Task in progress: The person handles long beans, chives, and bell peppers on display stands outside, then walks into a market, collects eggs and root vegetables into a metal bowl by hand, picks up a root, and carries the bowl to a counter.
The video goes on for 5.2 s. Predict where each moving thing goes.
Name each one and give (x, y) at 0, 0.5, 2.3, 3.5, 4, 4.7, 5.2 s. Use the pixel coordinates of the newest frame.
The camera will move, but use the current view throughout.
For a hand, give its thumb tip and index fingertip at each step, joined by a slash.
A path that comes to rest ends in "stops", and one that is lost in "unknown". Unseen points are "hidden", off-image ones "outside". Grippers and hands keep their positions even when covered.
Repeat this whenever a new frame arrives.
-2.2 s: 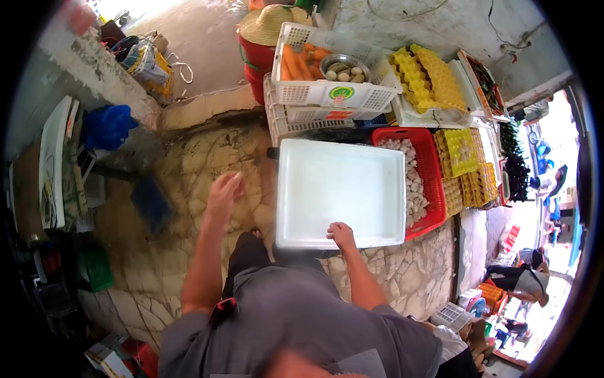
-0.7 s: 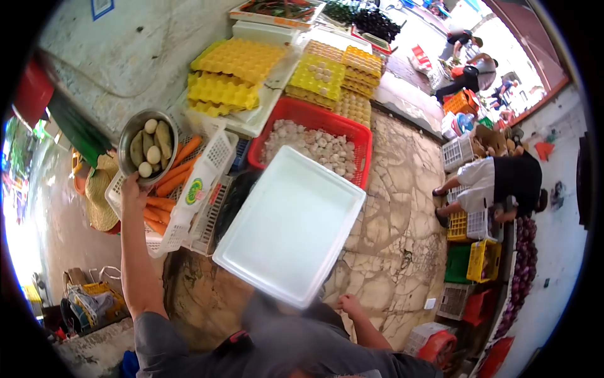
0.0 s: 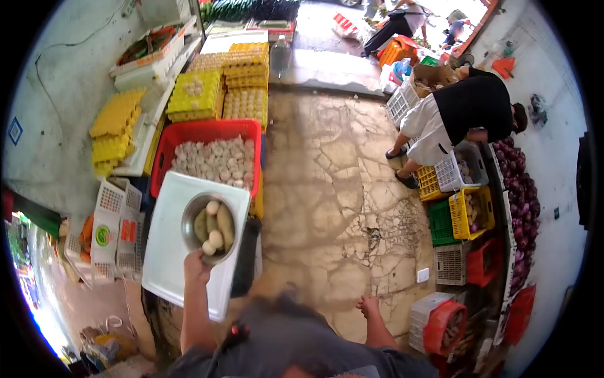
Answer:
metal bowl of eggs and sweet potatoes: (209, 228) (280, 161) (326, 5) outside outside outside outside
slender pale sweet potato: (226, 225) (298, 167) (331, 11) outside outside outside outside
left hand: (202, 246)/(207, 241) (261, 178)/(263, 177) (320, 11)/(321, 12) outside outside outside outside
right hand: (362, 296)/(360, 297) (335, 190)/(334, 190) (364, 46)/(364, 47) (347, 15)/(348, 16) outside outside outside

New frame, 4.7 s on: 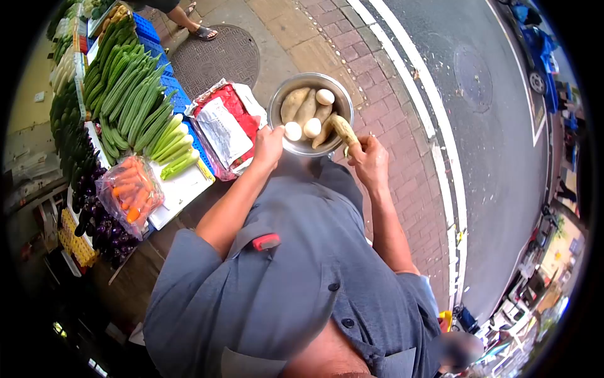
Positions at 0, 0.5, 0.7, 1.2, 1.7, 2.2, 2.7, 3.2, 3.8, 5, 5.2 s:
metal bowl of eggs and sweet potatoes: (311, 114) (292, 18) outside outside outside outside outside hidden hidden hidden hidden
slender pale sweet potato: (345, 133) (366, 24) outside outside outside outside outside outside hidden hidden hidden
left hand: (279, 131)/(284, 131) (269, 33)/(275, 38) outside/(254, 1) outside outside outside outside unknown
right hand: (353, 143)/(356, 144) (378, 29)/(378, 31) outside outside outside outside unknown

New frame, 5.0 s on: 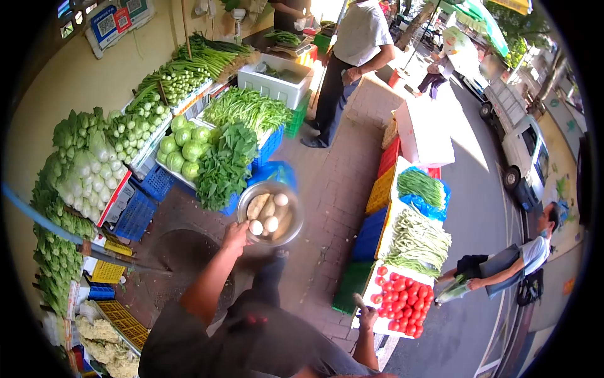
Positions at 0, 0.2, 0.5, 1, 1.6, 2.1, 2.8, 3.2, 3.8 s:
metal bowl of eggs and sweet potatoes: (270, 214) (290, 175) (307, 135) (324, 107) (333, 93) (349, 93) (374, 87) (370, 68) (350, 42)
slender pale sweet potato: (360, 301) (357, 298) (375, 249) (393, 179) (390, 162) (390, 142) (394, 111) (397, 86) (397, 69)
left hand: (247, 220)/(248, 223) (269, 179)/(269, 183) (290, 136)/(289, 140) (311, 107)/(310, 111) (321, 92)/(321, 96) (338, 90)/(338, 93) (367, 85)/(366, 87) (364, 68)/(363, 69) (347, 43)/(347, 44)
right hand: (362, 306)/(362, 309) (358, 298)/(359, 299) (371, 269)/(374, 274) (393, 175)/(396, 189) (391, 157)/(393, 166) (394, 141)/(394, 146) (398, 111)/(398, 114) (400, 86)/(400, 90) (399, 68)/(399, 71)

